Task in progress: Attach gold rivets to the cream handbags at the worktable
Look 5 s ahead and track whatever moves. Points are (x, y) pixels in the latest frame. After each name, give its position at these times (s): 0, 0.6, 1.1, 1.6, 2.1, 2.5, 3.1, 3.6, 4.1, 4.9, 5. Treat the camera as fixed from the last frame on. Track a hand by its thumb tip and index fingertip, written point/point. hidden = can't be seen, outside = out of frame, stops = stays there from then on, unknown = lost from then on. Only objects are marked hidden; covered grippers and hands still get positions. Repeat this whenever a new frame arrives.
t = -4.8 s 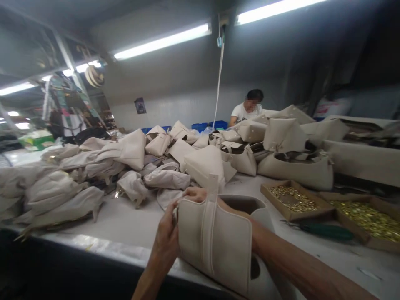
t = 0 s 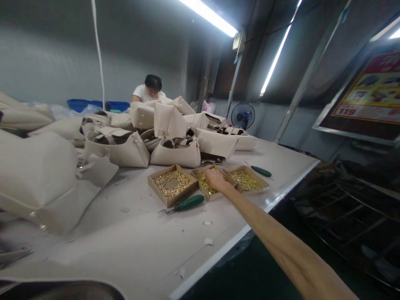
small gold rivet: hidden hidden (189, 232) (152, 243) (55, 273) hidden hidden outside hidden hidden hidden
right hand: (204, 180)/(206, 176) (203, 189)/(201, 192) (191, 230)/(188, 232) (190, 229)/(187, 236) unknown

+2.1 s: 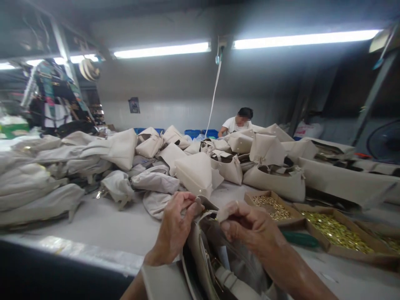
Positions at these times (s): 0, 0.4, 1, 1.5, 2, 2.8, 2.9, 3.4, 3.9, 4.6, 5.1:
cream handbag with flap and strap: (209, 262) (200, 256) (202, 258) (208, 256) (209, 273) (216, 280) (215, 277) (208, 286) (210, 274) (213, 268) (214, 266)
small gold rivet: (231, 225) (199, 202) (198, 200) (199, 201) hidden hidden hidden hidden hidden hidden hidden
left hand: (197, 200)/(196, 200) (197, 203)/(199, 203) (196, 205)/(199, 203) (197, 204)/(199, 206) (189, 221)/(197, 209) (194, 218)/(196, 207) (192, 213)/(194, 205) (191, 213)/(190, 208) (197, 213)/(196, 211) (200, 214)/(198, 212) (200, 216)/(201, 214)
right hand: (222, 222)/(224, 228) (204, 207)/(204, 207) (200, 204)/(200, 204) (201, 202)/(201, 204) (207, 207)/(207, 211) (206, 211)/(205, 213) (205, 211)/(204, 212) (204, 230)/(200, 232) (203, 223)/(202, 225) (203, 220)/(206, 223) (203, 222)/(207, 224)

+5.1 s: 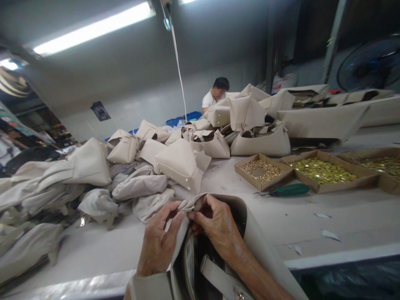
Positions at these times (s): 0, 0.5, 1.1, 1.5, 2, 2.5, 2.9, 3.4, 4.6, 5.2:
cream handbag with flap and strap: (209, 257) (213, 261) (210, 255) (207, 253) (204, 254) (197, 257) (193, 256) (191, 259) (184, 258) outside
left hand: (182, 210)/(186, 206) (185, 211)/(186, 205) (185, 206)/(187, 196) (183, 205)/(186, 198) (179, 207)/(181, 199) (176, 205)/(173, 197) (171, 199)/(169, 194) (172, 198)/(169, 195) unknown
right hand: (190, 213)/(195, 213) (186, 211)/(196, 213) (187, 209)/(196, 210) (183, 206)/(194, 210) (180, 207)/(190, 211) (178, 203)/(181, 203) (180, 206)/(179, 203) (177, 208)/(176, 207) (211, 206)/(198, 191) (190, 268)/(175, 245)

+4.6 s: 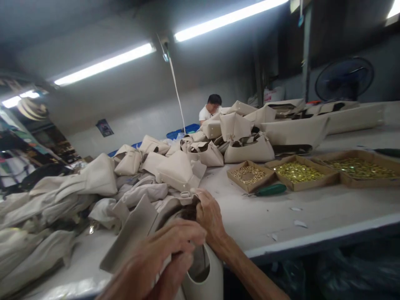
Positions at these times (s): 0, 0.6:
cream handbag with flap and strap: (181, 246) (170, 290)
right hand: (203, 204)/(192, 193) (185, 249)/(174, 233)

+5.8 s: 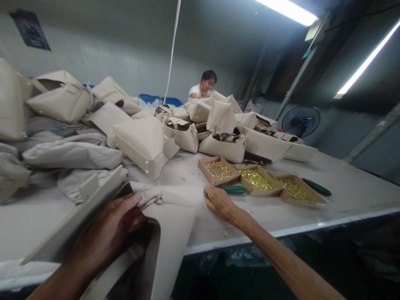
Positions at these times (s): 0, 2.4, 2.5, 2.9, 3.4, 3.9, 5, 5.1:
cream handbag with flap and strap: hidden (135, 246) (134, 248) (143, 243) (139, 235) (143, 234) (135, 244) (135, 242)
right hand: (209, 199)/(205, 197) (210, 201)/(209, 205) (210, 200)/(210, 204) (159, 184)/(162, 185) (147, 183)/(149, 187) (150, 183)/(149, 189) (142, 185)/(155, 188) (143, 184)/(154, 189)

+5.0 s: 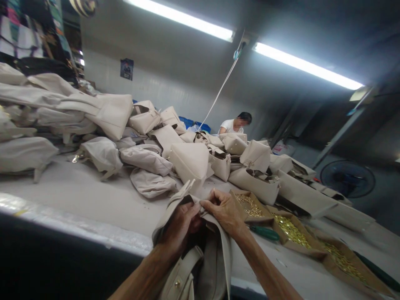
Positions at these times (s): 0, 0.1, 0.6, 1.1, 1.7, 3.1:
cream handbag with flap and strap: (195, 250) (195, 248) (195, 245) (194, 252) (204, 263) outside
left hand: (204, 203)/(202, 213) (204, 203)/(203, 213) (203, 204)/(205, 211) (203, 207)/(204, 212) (220, 216)/(209, 226) (231, 264)/(225, 266)
right hand: (202, 202)/(210, 208) (203, 201)/(209, 209) (202, 205)/(204, 206) (206, 202)/(206, 206) (218, 216)/(219, 220) unknown

